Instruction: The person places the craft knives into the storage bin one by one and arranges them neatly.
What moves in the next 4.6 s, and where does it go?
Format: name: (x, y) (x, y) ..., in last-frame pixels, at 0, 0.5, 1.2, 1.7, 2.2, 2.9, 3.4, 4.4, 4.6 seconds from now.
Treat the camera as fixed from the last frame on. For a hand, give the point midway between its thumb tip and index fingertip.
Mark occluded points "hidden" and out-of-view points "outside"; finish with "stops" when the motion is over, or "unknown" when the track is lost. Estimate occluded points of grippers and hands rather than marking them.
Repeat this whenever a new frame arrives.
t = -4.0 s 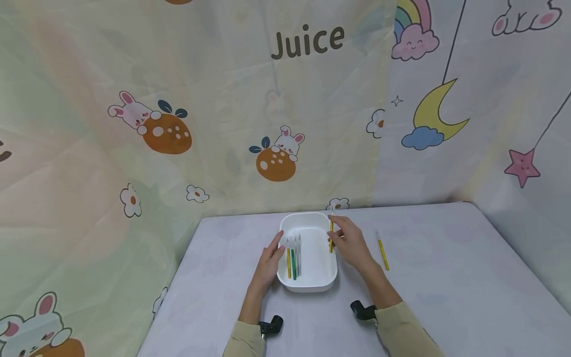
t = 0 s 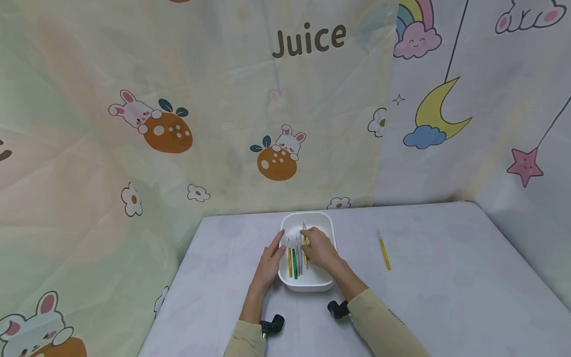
right hand: (302, 241) (301, 247) (301, 250) (301, 251) (301, 251) (301, 242) (304, 239) (330, 223) (334, 222)

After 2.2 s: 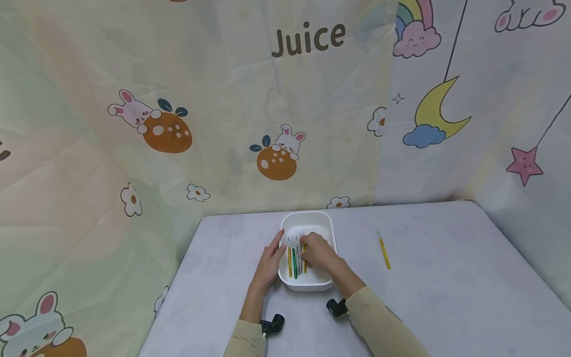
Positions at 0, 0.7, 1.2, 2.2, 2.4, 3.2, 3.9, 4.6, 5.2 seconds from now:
right hand: (301, 251) (301, 242) (304, 238) (329, 222) (334, 221) (352, 218) (362, 218) (372, 223) (373, 228)

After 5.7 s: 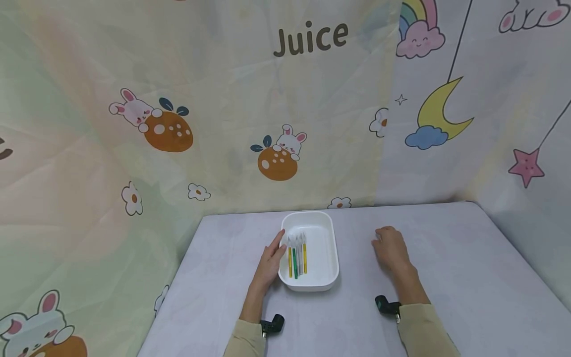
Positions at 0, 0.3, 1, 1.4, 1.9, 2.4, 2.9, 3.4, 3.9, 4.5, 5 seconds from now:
yellow craft knife: hidden (381, 250) (379, 249) (380, 250) (379, 250) (375, 249) (368, 246) (362, 242) (353, 237) (343, 238) (335, 238)
right hand: (379, 238) (380, 239) (380, 239) (378, 239) (378, 238) (376, 235) (367, 231) (360, 228) (352, 222) (343, 223) (334, 223)

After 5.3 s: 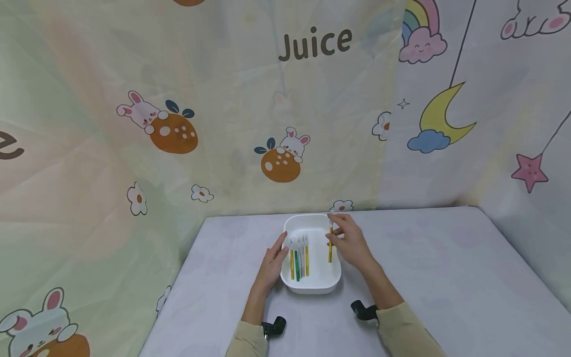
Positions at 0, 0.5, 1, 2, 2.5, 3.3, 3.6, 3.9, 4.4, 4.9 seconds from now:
yellow craft knife: (331, 240) (323, 242) (317, 244) (310, 249) (308, 253) (309, 255) (311, 257) stops
right hand: (330, 226) (321, 229) (314, 231) (307, 236) (305, 239) (306, 244) (308, 245) (307, 248) stops

